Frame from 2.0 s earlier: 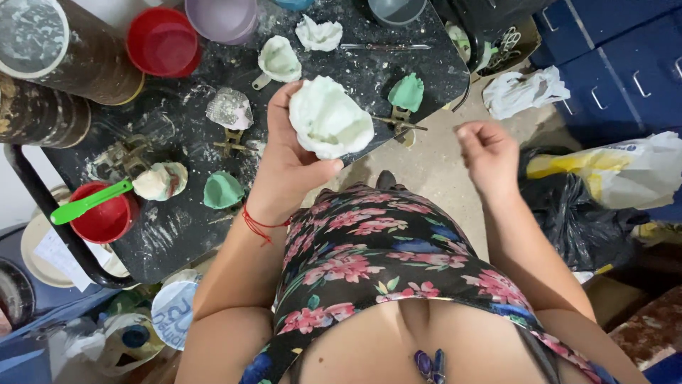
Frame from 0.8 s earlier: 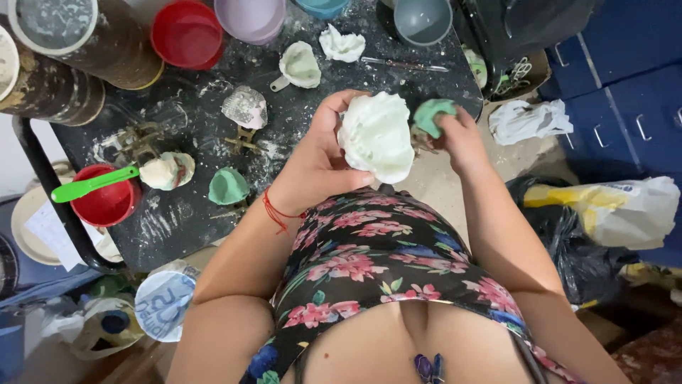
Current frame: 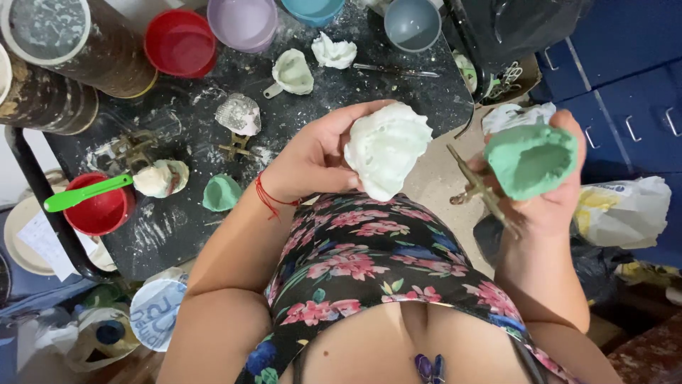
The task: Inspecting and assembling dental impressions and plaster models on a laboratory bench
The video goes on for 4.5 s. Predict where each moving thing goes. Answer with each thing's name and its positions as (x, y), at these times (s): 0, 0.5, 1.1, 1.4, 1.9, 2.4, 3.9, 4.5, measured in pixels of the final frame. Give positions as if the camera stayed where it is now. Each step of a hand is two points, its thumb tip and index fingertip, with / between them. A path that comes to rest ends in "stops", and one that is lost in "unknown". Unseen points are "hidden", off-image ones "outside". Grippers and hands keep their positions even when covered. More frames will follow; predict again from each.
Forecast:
white dental impression: (387, 148) (390, 151) (387, 153) (385, 155) (389, 131) (388, 136) (385, 141) (381, 138)
green toothed dental model with yellow base on brass articulator: (530, 161) (442, 160) (407, 157) (398, 158) (427, 137) (442, 158) (415, 186) (418, 176)
left hand: (364, 183)/(395, 108) (381, 188)/(403, 113) (377, 193)/(400, 116) (374, 193)/(395, 117) (388, 177)/(393, 84) (400, 192)/(390, 93) (388, 188)/(382, 106) (390, 206)/(379, 96)
right hand: (504, 200)/(557, 119) (433, 203)/(461, 167) (419, 201)/(441, 173) (411, 194)/(431, 169) (417, 171)/(440, 131) (432, 186)/(437, 154) (420, 199)/(426, 175) (408, 202)/(419, 173)

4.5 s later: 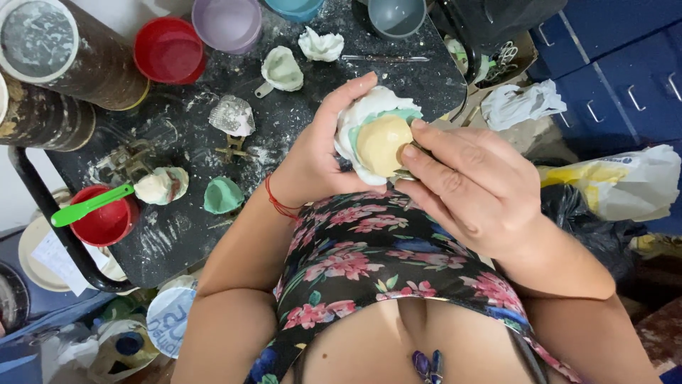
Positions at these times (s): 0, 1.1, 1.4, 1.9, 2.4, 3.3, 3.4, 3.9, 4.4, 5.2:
white dental impression: (370, 125) (367, 118) (368, 116) (366, 120) (371, 122) (381, 149) (382, 151) (380, 147) (374, 161) (385, 142)
green toothed dental model with yellow base on brass articulator: (384, 143) (379, 134) (378, 134) (380, 139) (390, 135) (404, 153) (405, 154) (401, 152) (543, 106) (446, 152)
left hand: (385, 193)/(364, 83) (381, 179)/(367, 79) (382, 179)/(370, 79) (377, 186)/(357, 83) (379, 191)/(368, 78) (363, 162)/(385, 112) (362, 147)/(384, 110) (353, 138)/(377, 116) (338, 140)/(364, 124) (356, 124)/(382, 105)
right hand: (398, 184)/(406, 154) (405, 171)/(398, 148) (392, 187)/(397, 151) (402, 179)/(402, 159) (410, 169)/(419, 148) (432, 158)/(435, 157) (439, 152)/(433, 157) (433, 150)/(434, 156) (510, 115)/(568, 91) (462, 167)/(481, 142)

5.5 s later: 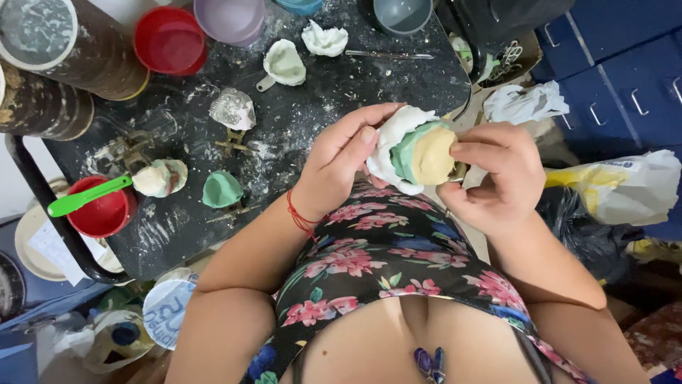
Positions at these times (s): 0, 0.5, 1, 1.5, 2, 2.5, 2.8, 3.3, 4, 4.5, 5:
white dental impression: (392, 145) (395, 149) (397, 145) (377, 124) (371, 122) (377, 124) (379, 122) (385, 121) (373, 123) (370, 127) (372, 137)
green toothed dental model with yellow base on brass articulator: (425, 155) (423, 157) (420, 152) (396, 142) (384, 141) (394, 145) (397, 144) (412, 139) (396, 137) (385, 140) (388, 152)
left hand: (374, 130)/(399, 110) (375, 134)/(399, 114) (378, 133)/(401, 107) (344, 108)/(379, 86) (335, 101)/(365, 81) (335, 120)/(361, 86) (338, 124)/(365, 86) (352, 132)/(373, 89) (335, 124)/(359, 90) (333, 122)/(357, 96) (340, 120)/(369, 102)
right hand: (447, 165)/(454, 150) (445, 167)/(445, 153) (436, 167)/(435, 146) (442, 182)/(423, 156) (430, 196)/(435, 182) (400, 190)/(438, 166) (404, 185)/(438, 159) (400, 180)/(445, 134) (407, 178)/(423, 127) (441, 188)/(451, 135) (497, 173)/(495, 137)

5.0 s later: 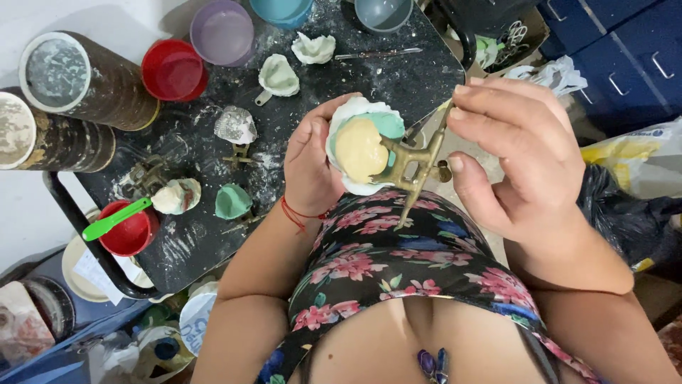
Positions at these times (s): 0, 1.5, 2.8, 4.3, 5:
white dental impression: (355, 135) (374, 127) (327, 92) stops
green toothed dental model with yellow base on brass articulator: (364, 147) (393, 134) (468, 95) outside outside
left hand: (321, 123)/(349, 103) (349, 112)/(371, 96) (312, 98)/(311, 85) outside outside
right hand: (460, 154)/(455, 119) (418, 154)/(424, 127) (461, 128)/(460, 115) outside outside

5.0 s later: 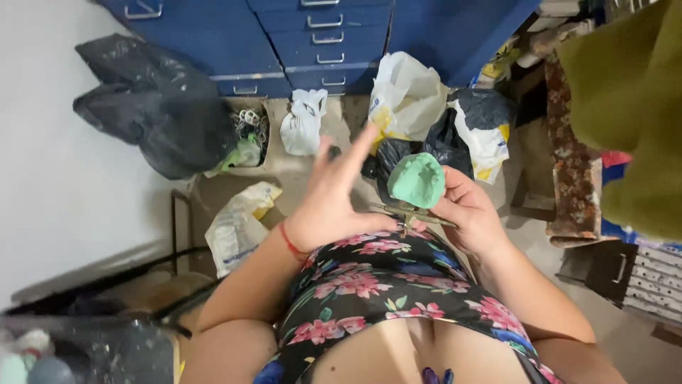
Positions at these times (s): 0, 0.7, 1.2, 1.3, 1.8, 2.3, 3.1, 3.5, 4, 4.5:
green toothed dental model with yellow base on brass articulator: (417, 181) outside outside stops
left hand: (400, 236)/(374, 127) outside outside outside (261, 15)/outside (216, 310)/(207, 248) outside outside outside outside
right hand: (424, 201)/(418, 183) outside (383, 27)/(382, 32) (379, 13)/(386, 24) (285, 60)/(266, 45) (242, 201)/(208, 172) outside outside outside outside

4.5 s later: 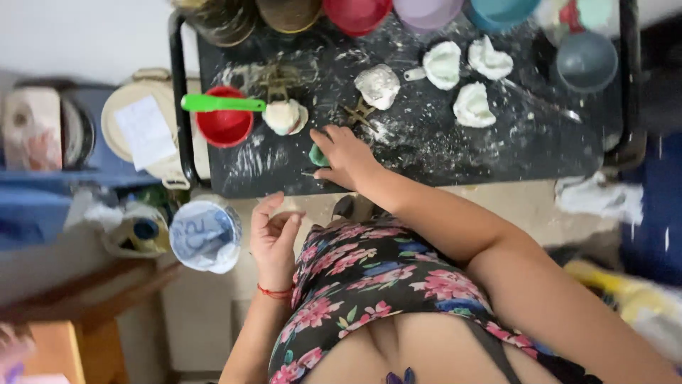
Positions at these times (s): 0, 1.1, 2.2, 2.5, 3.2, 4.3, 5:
smooth green dental model on brass articulator: (319, 156) outside outside outside outside outside outside
left hand: (297, 218)/(278, 199) (660, 383)/outside outside outside outside outside outside
right hand: (316, 176)/(311, 129) outside outside outside outside outside outside

